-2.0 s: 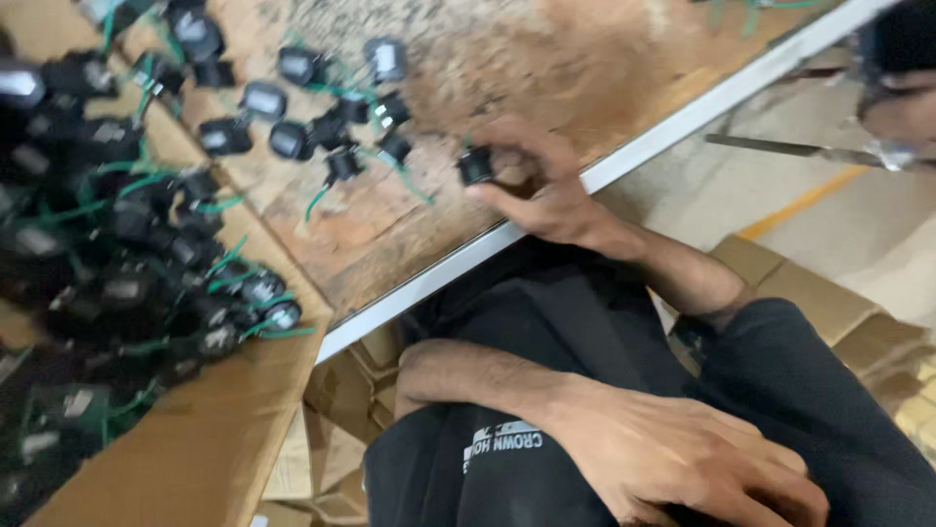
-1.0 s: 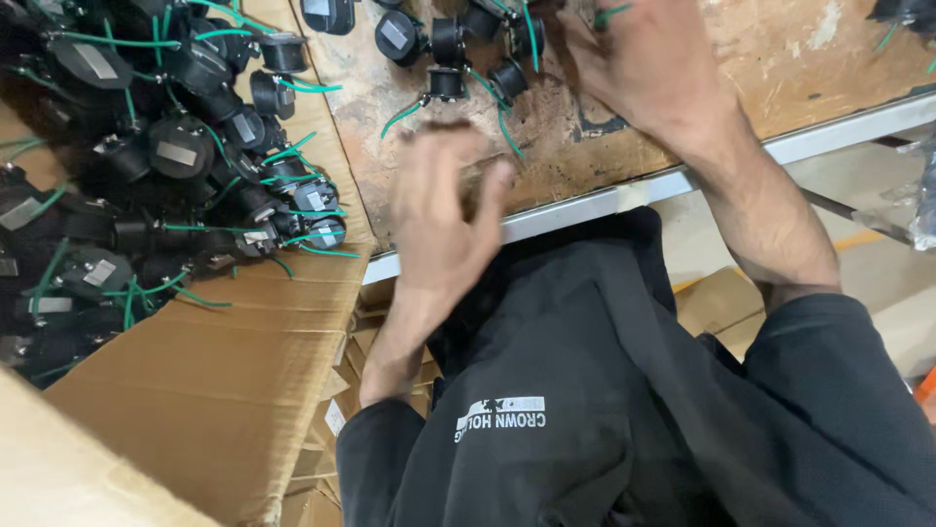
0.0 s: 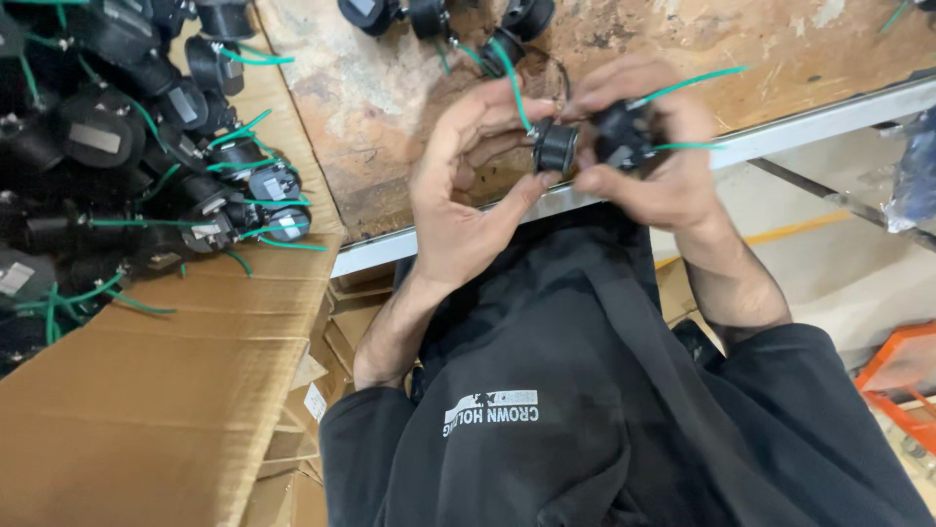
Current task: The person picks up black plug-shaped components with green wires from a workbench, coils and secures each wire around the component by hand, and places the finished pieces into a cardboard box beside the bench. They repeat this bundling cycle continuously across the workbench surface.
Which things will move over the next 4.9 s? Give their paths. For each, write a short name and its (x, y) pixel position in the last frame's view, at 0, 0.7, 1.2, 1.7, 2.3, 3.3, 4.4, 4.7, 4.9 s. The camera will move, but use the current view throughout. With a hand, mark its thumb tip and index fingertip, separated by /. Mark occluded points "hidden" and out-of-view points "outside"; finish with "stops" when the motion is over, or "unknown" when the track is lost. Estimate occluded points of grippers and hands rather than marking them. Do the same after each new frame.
black round component with green wire: (622, 135) (711, 211) (689, 145) (673, 98) (651, 155) (656, 181) (635, 154) (632, 136) (623, 128)
black round component with green wire: (500, 53) (500, 53) (500, 53) (500, 53) (512, 69) (656, 131) (522, 108) (531, 95) (550, 102)
left hand: (544, 174)/(503, 85) (492, 287)/(436, 232) (555, 267)/(552, 222) (577, 222)/(579, 193) (547, 61)/(499, 43) (631, 172)/(614, 110) (544, 119)/(510, 66) (534, 111)/(528, 39) (542, 121)/(552, 49)
right hand: (583, 181)/(601, 106) (682, 214)/(658, 197) (537, 60)/outside (657, 99)/(696, 33) (665, 168)/(654, 116) (673, 110)/(610, 126) (678, 100)/(619, 110) (677, 81)/(619, 89) (671, 75)/(607, 67)

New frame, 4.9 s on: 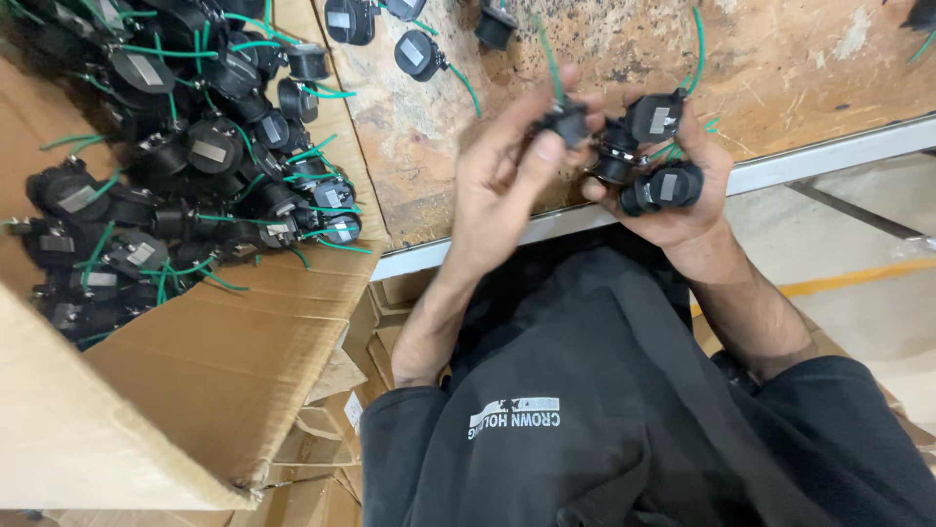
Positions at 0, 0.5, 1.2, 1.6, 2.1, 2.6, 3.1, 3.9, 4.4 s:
black round component with green wire: (648, 154) (652, 151) (641, 142) (641, 139) (640, 140) (629, 147) outside hidden hidden
black round component with green wire: hidden hidden (590, 139) (579, 143) (565, 144) (554, 144) (542, 153) (562, 125) (577, 126)
small white glue tube with dark nozzle: outside outside outside outside outside outside outside (766, 29) (681, 186)
left hand: (558, 143)/(568, 82) (491, 74)/(490, 11) (587, 179)/(613, 141) (560, 183)/(601, 143) (558, 171)/(550, 109) (550, 174)/(532, 108) (548, 174)/(530, 147) (572, 155)/(537, 113) (591, 163)/(538, 121)
right hand: (693, 106)/(632, 99) (705, 102)/(648, 106) (691, 93)/(623, 78) (694, 89)/(616, 59) (694, 96)/(622, 66) (678, 110)/(616, 81) outside (733, 56)/(801, 6) (654, 193)/(696, 157)

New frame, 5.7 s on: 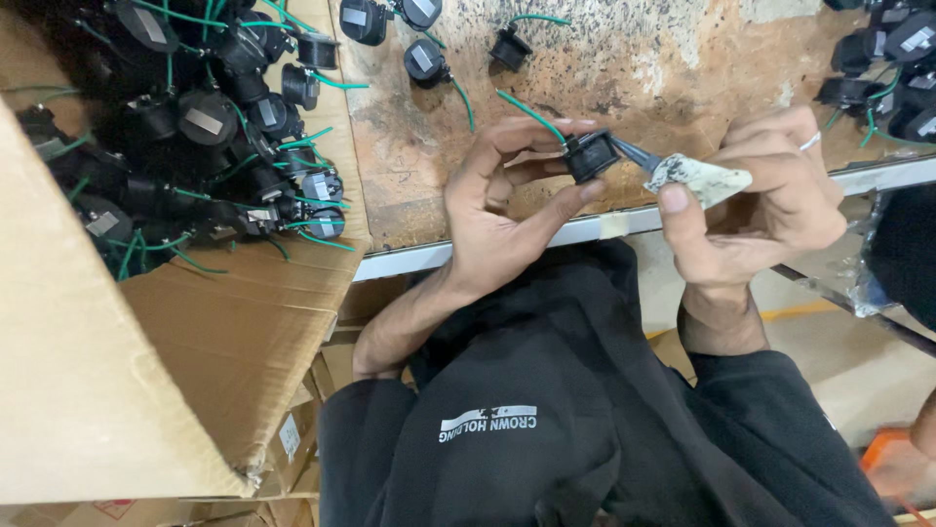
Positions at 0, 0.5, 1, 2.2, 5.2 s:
black round component with green wire: (589, 154) (587, 199) (772, 86) hidden hidden
small white glue tube with dark nozzle: (690, 177) (691, 40) (653, 60) stops
left hand: (585, 192)/(554, 145) (587, 223)/(584, 172) (598, 224)/(604, 182) (420, 404)/(594, 366) outside/(574, 521)
right hand: (672, 179)/(716, 174) (694, 76)/(728, 49) (815, 100)/(820, 93) (613, 112)/(623, 47) unknown

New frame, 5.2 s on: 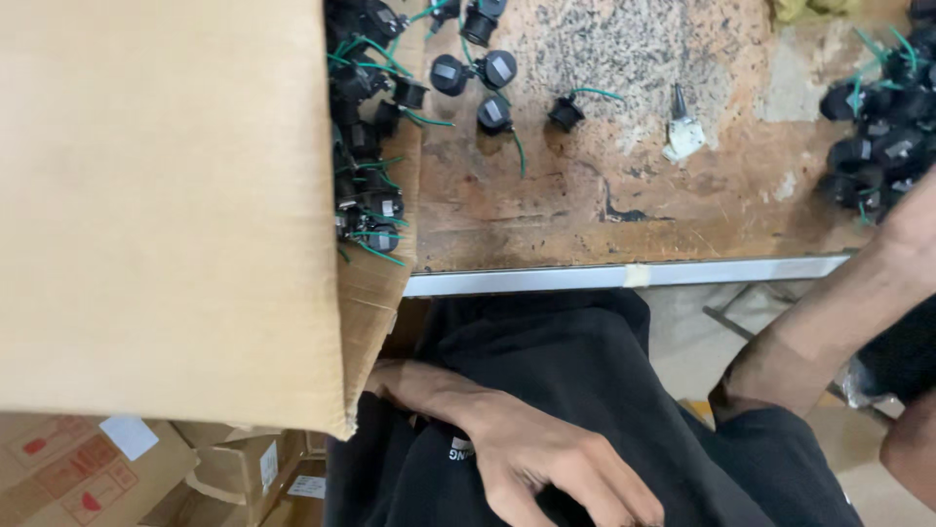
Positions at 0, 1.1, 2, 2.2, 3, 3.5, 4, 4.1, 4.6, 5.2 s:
black round component with green wire: (565, 113) hidden (604, 122) (603, 174) (609, 186) (660, 199) (632, 219) (635, 219) (651, 220) hidden
black round component with green wire: hidden hidden hidden (557, 174) (557, 174) (576, 171) (588, 212) (589, 214) (586, 219) (642, 222)
black round component with green wire: (493, 114) (505, 166) hidden hidden hidden hidden hidden hidden hidden hidden
left hand: outside (515, 248)/(504, 222) (547, 213)/(510, 137) (547, 243)/(508, 169) (539, 224)/(541, 188) (550, 218)/(560, 194) (544, 227)/(545, 217) (540, 227)/(543, 217) (536, 224)/(538, 221) (563, 203)/(562, 174)

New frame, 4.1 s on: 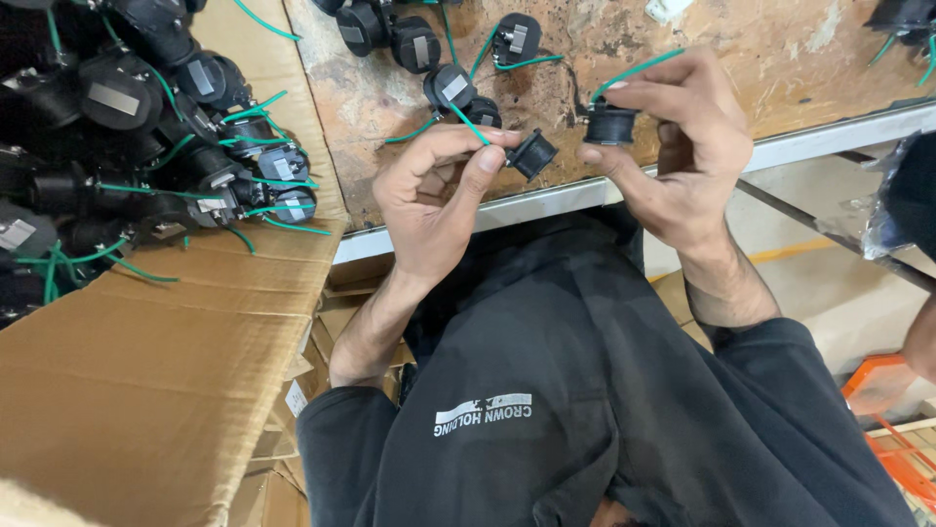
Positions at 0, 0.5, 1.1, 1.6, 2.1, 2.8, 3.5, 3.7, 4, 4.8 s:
black round component with green wire: (610, 124) (626, 139) hidden hidden hidden hidden hidden hidden hidden hidden
black round component with green wire: (532, 154) (531, 159) (605, 159) (662, 133) (645, 134) (586, 148) (608, 188) (601, 188) (603, 199) (537, 167)
left hand: (488, 155)/(489, 141) (484, 150)/(486, 145) (514, 115)/(505, 76) (550, 96)/(540, 58) (649, 171)/(602, 130) (522, 163)/(516, 149) (543, 152)/(548, 137) (544, 158)/(541, 151) (552, 163)/(540, 159) (435, 144)/(433, 131)
right hand: (581, 150)/(620, 95) (612, 201)/(627, 115) (643, 179)/(626, 124) (702, 146)/(641, 124) (678, 155)/(613, 115) (853, 6)/outside (561, 167)/(578, 108) (552, 169)/(577, 117) (552, 179)/(578, 125) (508, 199)/(524, 150)

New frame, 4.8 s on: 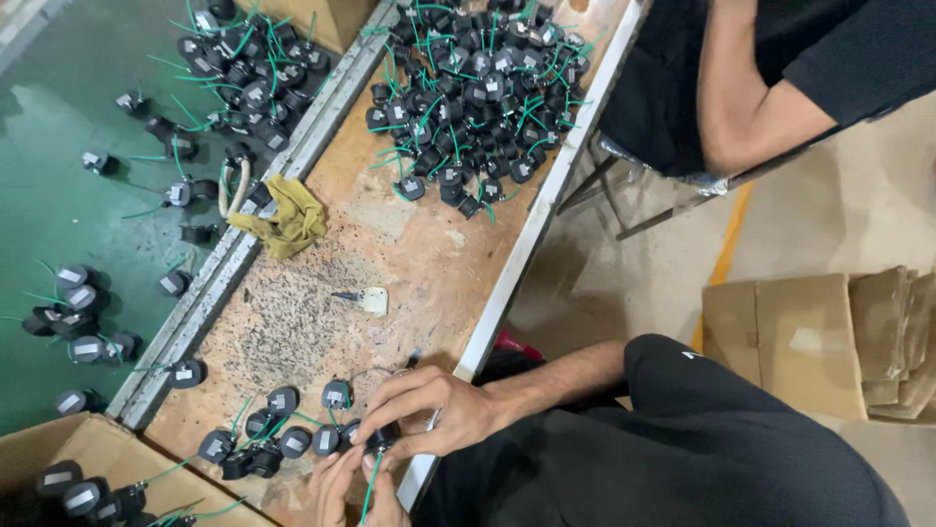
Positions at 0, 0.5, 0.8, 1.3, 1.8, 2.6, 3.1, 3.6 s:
black round component with green wire: (380, 435) (382, 430) (387, 436) (402, 418) (407, 409) (400, 393) (365, 329) hidden
left hand: (372, 462)/(360, 459) (370, 454)/(356, 450) (372, 459)/(363, 453) (398, 438)/(382, 442) (409, 435)/(381, 431) (396, 422)/(380, 430) (515, 422)/(501, 434) (534, 406)/(525, 418)
right hand: (390, 462)/(363, 437) (390, 462)/(360, 436) (395, 467)/(366, 439) (410, 437)/(385, 408) (421, 413)/(387, 392) (416, 407)/(384, 367) (384, 345)/(337, 331) unknown

